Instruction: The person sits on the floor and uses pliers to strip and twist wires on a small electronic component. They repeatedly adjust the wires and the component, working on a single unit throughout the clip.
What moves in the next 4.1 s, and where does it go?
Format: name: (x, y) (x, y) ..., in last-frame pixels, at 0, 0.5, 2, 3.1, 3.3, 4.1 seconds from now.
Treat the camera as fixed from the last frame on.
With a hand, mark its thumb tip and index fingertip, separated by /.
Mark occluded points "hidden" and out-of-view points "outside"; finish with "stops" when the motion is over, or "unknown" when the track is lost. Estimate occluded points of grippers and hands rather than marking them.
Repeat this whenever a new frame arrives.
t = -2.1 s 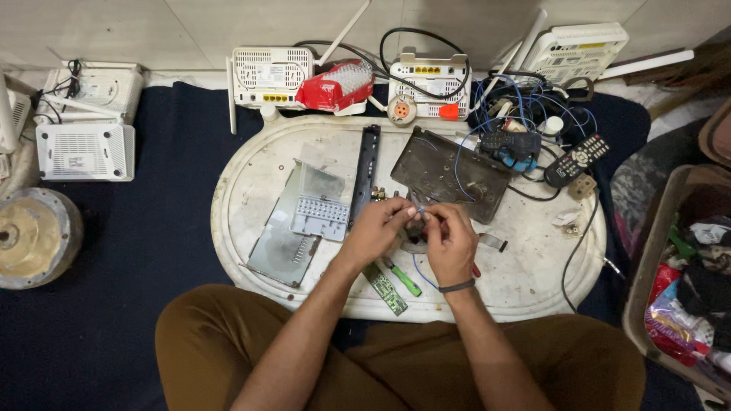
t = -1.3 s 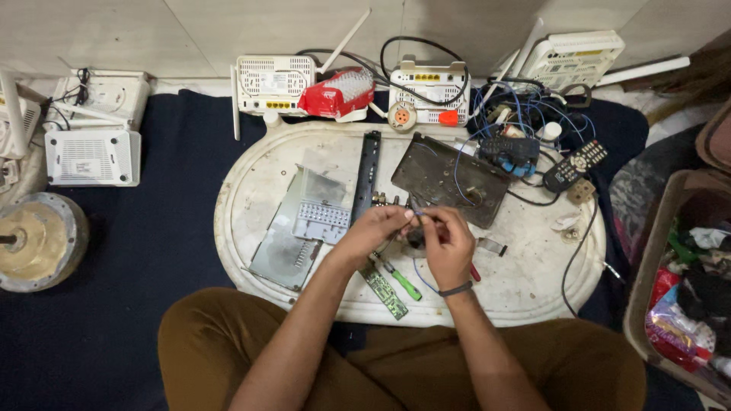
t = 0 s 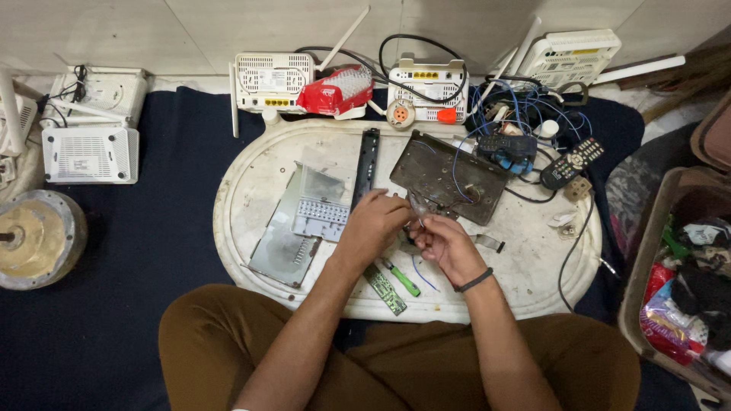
left hand: (402, 223)/(411, 216) (408, 233)/(415, 220) (414, 223)/(416, 221) (411, 217)/(415, 212) (413, 220)/(405, 203) (410, 222)/(402, 194)
right hand: (428, 221)/(419, 228) (421, 231)/(424, 234) (429, 218)/(422, 217) (418, 222)/(418, 206) (418, 220)/(417, 211) (428, 216)/(425, 214)

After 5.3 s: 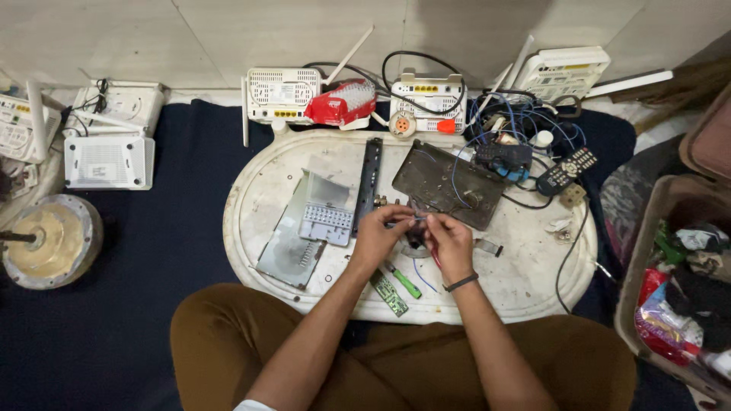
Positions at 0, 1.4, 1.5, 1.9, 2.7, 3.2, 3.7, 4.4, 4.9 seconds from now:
left hand: (411, 223)/(412, 213) (410, 222)/(411, 218) (410, 223)/(410, 218) (408, 220)/(409, 215) (407, 220)/(410, 219) (397, 208)/(363, 183) (368, 195)/(386, 204) (389, 197)/(392, 205) (391, 197)/(396, 202)
right hand: (431, 218)/(423, 220) (422, 219)/(422, 221) (422, 219)/(419, 223) (421, 220)/(419, 216) (418, 218)/(417, 213) (423, 217)/(427, 217) (394, 236)/(398, 233) (397, 239)/(395, 247) (404, 237)/(401, 244)

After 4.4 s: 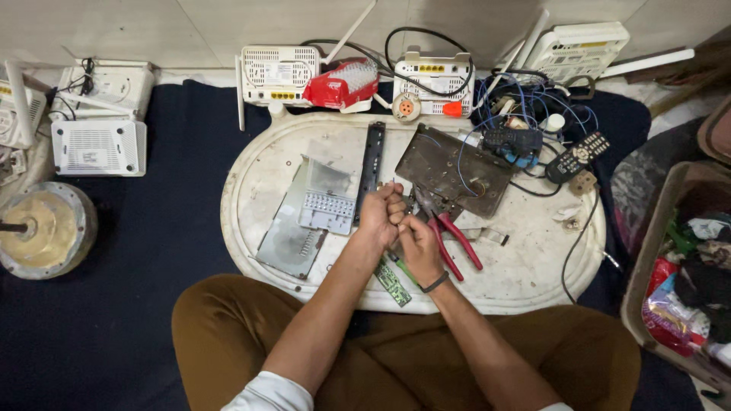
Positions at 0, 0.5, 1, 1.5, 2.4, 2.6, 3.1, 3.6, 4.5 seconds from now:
left hand: (391, 182)/(394, 191) (394, 183)/(398, 187) (394, 180)/(366, 162) (415, 206)/(414, 199) (411, 199)/(411, 194) (415, 197)/(414, 192) (424, 198)/(421, 194) stops
right hand: (400, 226)/(398, 234) (407, 224)/(404, 232) (433, 199)/(423, 211) (431, 201)/(430, 197) (425, 201)/(425, 196) (427, 200)/(427, 196) (431, 199)/(436, 197) stops

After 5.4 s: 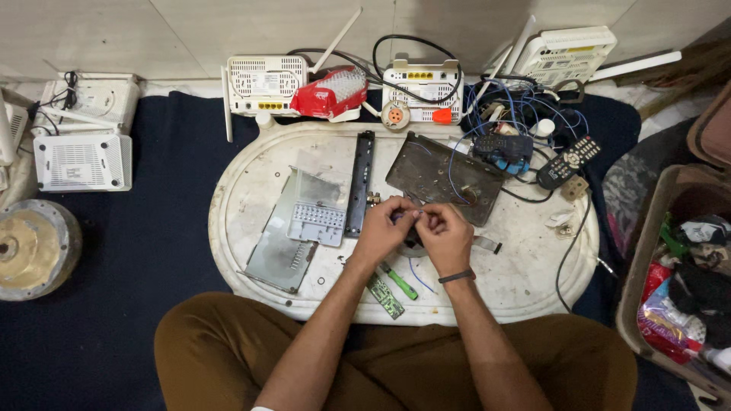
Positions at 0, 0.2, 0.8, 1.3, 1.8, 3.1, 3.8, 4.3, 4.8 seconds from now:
left hand: (416, 214)/(415, 210) (419, 216)/(416, 216) (417, 220)/(414, 220) (410, 213)/(410, 210) (412, 214)/(415, 210) (376, 200)/(374, 199) (387, 181)/(391, 192) (392, 180)/(393, 184) (408, 195)/(407, 201)
right hand: (422, 214)/(426, 210) (420, 215)/(425, 215) (419, 216)/(430, 217) (429, 213)/(430, 207) (428, 212)/(422, 211) (384, 243)/(384, 259) (419, 213)/(424, 201) (406, 218)/(408, 217) (453, 202)/(449, 202)

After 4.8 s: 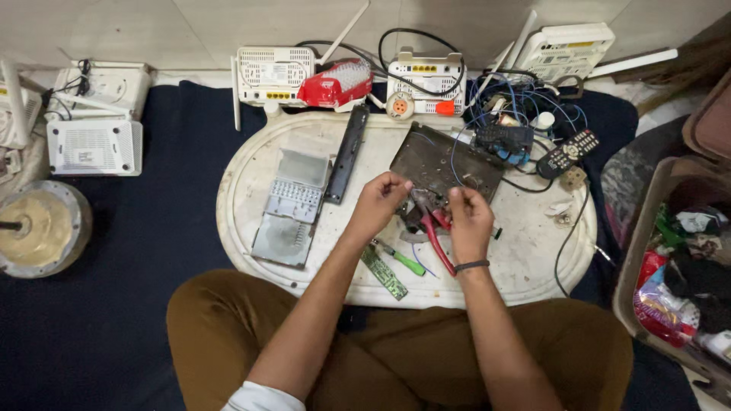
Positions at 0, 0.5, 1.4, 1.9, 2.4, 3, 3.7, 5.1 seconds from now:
left hand: (410, 186)/(408, 192) (407, 197)/(406, 195) (412, 203)/(407, 191) (413, 206)/(410, 189) (406, 204)/(400, 183) (409, 212)/(396, 171) (407, 209)/(394, 172) (408, 207)/(390, 167)
right hand: (453, 193)/(450, 194) (415, 208)/(413, 196) (438, 202)/(439, 188) (424, 207)/(421, 208) (419, 210)/(418, 196) (427, 208)/(421, 216) (419, 215)/(422, 215) (440, 196)/(432, 199)

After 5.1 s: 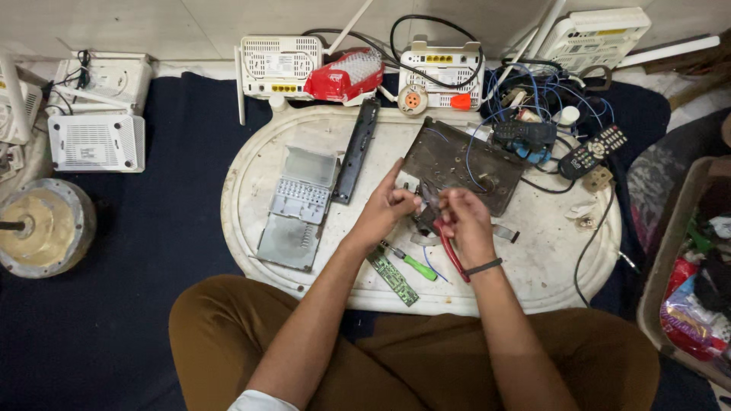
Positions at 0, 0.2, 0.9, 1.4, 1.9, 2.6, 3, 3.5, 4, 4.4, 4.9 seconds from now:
short blue wire piece: (421, 202) (421, 204) (414, 195) (409, 203) (428, 198) (414, 185) (411, 188) (403, 182) (394, 174) stops
red-handled pliers: (441, 228) (441, 228) (441, 228) hidden hidden (447, 217) (450, 214) (423, 217) (417, 215) (416, 213) (418, 207)
left hand: (418, 203)/(399, 160) (418, 203)/(399, 159) (410, 188)/(403, 163) (399, 182)/(397, 160) (423, 208)/(430, 183) (405, 190)/(412, 179) (402, 192)/(408, 189) (395, 174)/(405, 176) (389, 173)/(397, 173) stops
right hand: (452, 192)/(444, 194) (427, 213)/(435, 195) (459, 194)/(450, 195) (415, 215)/(414, 208) (432, 205)/(432, 197) (428, 225)/(449, 201) (436, 219)/(450, 197) (431, 204)/(427, 193) (414, 220)/(407, 219) (414, 228)/(408, 225) (425, 237)/(417, 219)

